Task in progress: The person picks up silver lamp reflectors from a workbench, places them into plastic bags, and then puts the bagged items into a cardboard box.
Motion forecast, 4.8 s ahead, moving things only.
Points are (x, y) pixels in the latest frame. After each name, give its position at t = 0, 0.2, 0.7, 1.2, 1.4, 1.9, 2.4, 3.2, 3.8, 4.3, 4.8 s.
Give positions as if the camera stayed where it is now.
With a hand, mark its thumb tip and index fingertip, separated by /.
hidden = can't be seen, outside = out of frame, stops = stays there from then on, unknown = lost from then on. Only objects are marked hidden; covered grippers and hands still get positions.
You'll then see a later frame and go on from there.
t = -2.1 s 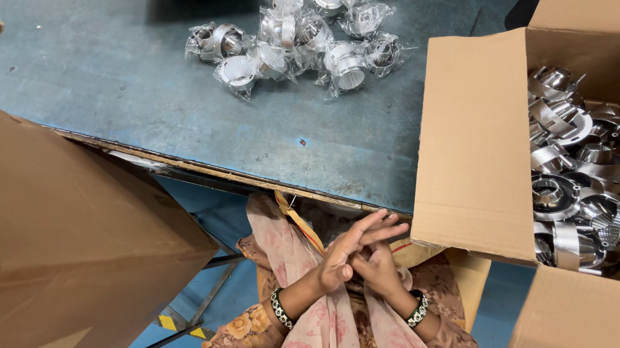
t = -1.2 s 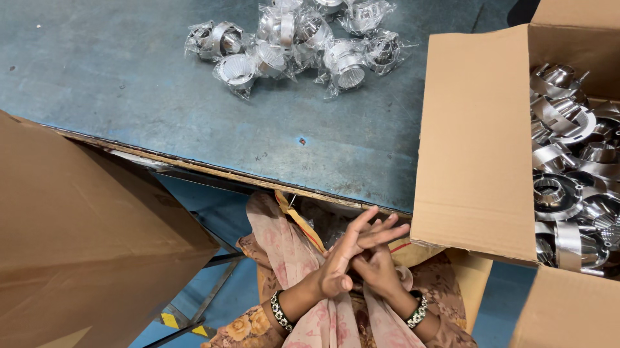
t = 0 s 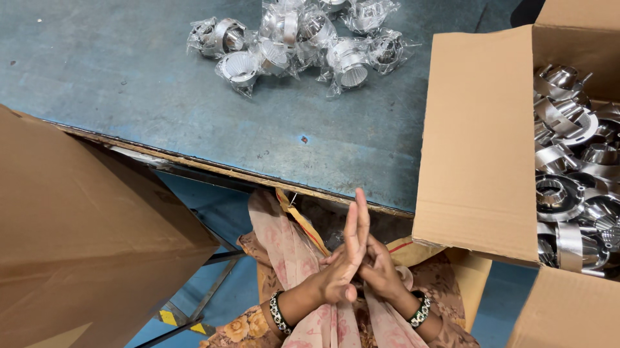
left hand: (339, 293)/(349, 201) (338, 292)/(348, 202) (335, 289)/(344, 200) (334, 287)/(345, 199) (336, 287)/(345, 199) (330, 281)/(343, 197) (339, 278)/(312, 185) (324, 263)/(300, 177) (325, 268)/(301, 177) (319, 268)/(299, 176) (310, 243)/(293, 165)
right hand: (353, 263)/(345, 235) (354, 262)/(347, 236) (355, 264)/(347, 241) (359, 265)/(346, 239) (359, 262)/(346, 241) (355, 263)/(347, 242) (350, 249)/(352, 241) (344, 246)/(346, 237) (344, 247)/(347, 236) (342, 251)/(347, 238) (353, 258)/(348, 222)

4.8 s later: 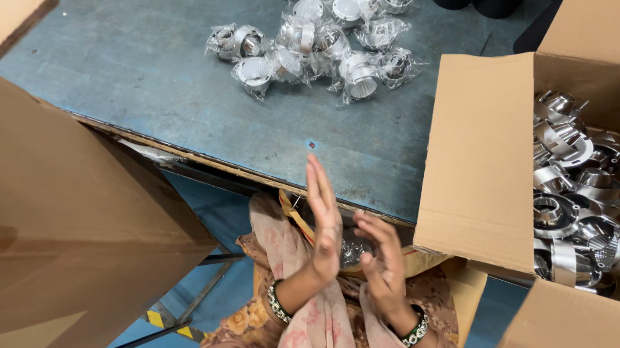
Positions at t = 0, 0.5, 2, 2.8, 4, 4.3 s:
silver lamp reflector: (397, 67) (397, 67) (414, 92) (384, 171) (392, 270) (398, 263)
clear plastic bag: (399, 69) (399, 69) (416, 94) (384, 172) (390, 271) (395, 263)
left hand: (324, 239)/(307, 164) (317, 235)/(315, 150) (398, 107)/(422, 74) (366, 163)/(366, 156) (377, 286)/(389, 253) (380, 272)/(388, 253)
right hand: (360, 260)/(356, 225) (352, 281)/(346, 203) (394, 189)/(398, 184) (393, 196)/(400, 181) (374, 300)/(400, 228) (383, 283)/(397, 231)

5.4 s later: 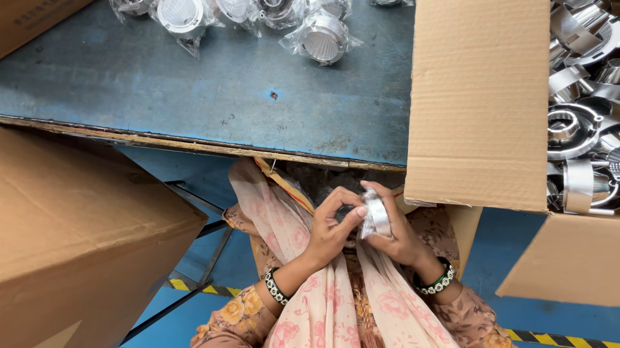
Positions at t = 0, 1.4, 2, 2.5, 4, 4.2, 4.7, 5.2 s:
silver lamp reflector: (376, 216) (381, 209) (354, 192) (347, 206) outside outside outside hidden
silver lamp reflector: (323, 41) (323, 41) (323, 41) (323, 41) (323, 41) (323, 41) (329, 45) (355, 208)
bagged silver lamp reflector: (329, 8) (329, 8) (329, 8) (329, 8) (329, 8) (329, 8) (331, 6) (342, 60)
clear plastic bag: (372, 216) (369, 202) (344, 188) (343, 193) (320, 136) (312, 120) (327, 93) (339, 260)
clear plastic bag: (321, 41) (321, 41) (321, 41) (321, 41) (321, 41) (321, 41) (329, 48) (351, 209)
left hand: (363, 213)/(360, 211) (347, 191)/(350, 197) (320, 184)/(326, 187) (335, 188)/(340, 173) (301, 139)/(317, 134) (315, 102)/(310, 86) (317, 67)/(306, 38) (337, 229)/(337, 228)
right hand: (369, 237)/(368, 183) (365, 228)/(381, 183) (379, 207)/(381, 207) (389, 221)/(392, 225) outside (618, 131)/outside (391, 283)/(389, 261) (377, 202)/(356, 181)

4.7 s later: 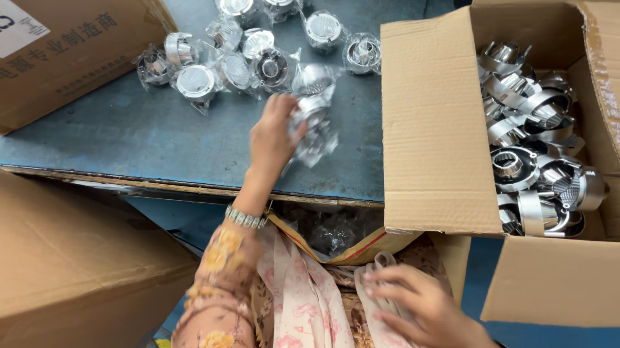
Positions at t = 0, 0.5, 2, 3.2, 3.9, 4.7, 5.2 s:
silver lamp reflector: (312, 111) (344, 244) (345, 251) (331, 256) (315, 240) (341, 247) (333, 274)
bagged silver lamp reflector: (314, 81) (329, 117) stops
clear plastic bag: (314, 145) (331, 294) (320, 289) (297, 282) (265, 247) (292, 280) (297, 232)
clear plastic bag: (312, 113) (340, 245) (348, 249) (335, 256) (318, 236) (345, 242) (330, 266)
left hand: (305, 124)/(295, 104) (328, 264)/(328, 263) (357, 273)/(348, 228) (342, 273)/(335, 238) (294, 239)/(318, 213) (319, 258)/(335, 243) (329, 232)/(333, 235)
right hand: (379, 313)/(376, 291) (363, 238)/(344, 220) (357, 256)/(362, 239) (352, 255)/(356, 255) (355, 252)/(362, 238) (354, 260)/(355, 259) (354, 292)/(358, 286)

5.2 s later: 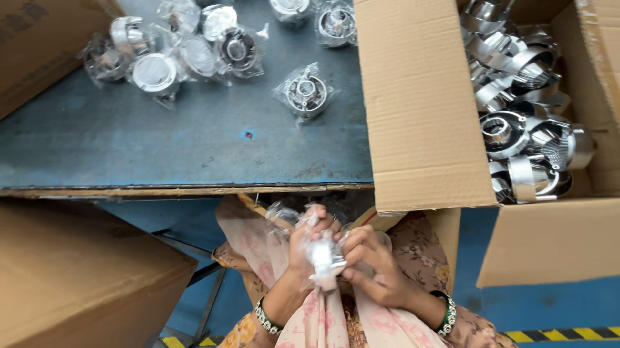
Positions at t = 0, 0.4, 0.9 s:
silver lamp reflector: (325, 257) (354, 256) (382, 250)
clear plastic bag: (284, 218) (297, 218) (300, 212)
clear plastic bag: (321, 249) (343, 246) (337, 236)
left hand: (317, 216)/(322, 218) (336, 219)/(341, 224) (335, 220)/(330, 209)
right hand: (346, 274)/(351, 267) (379, 253)/(364, 247) (414, 250)/(386, 235)

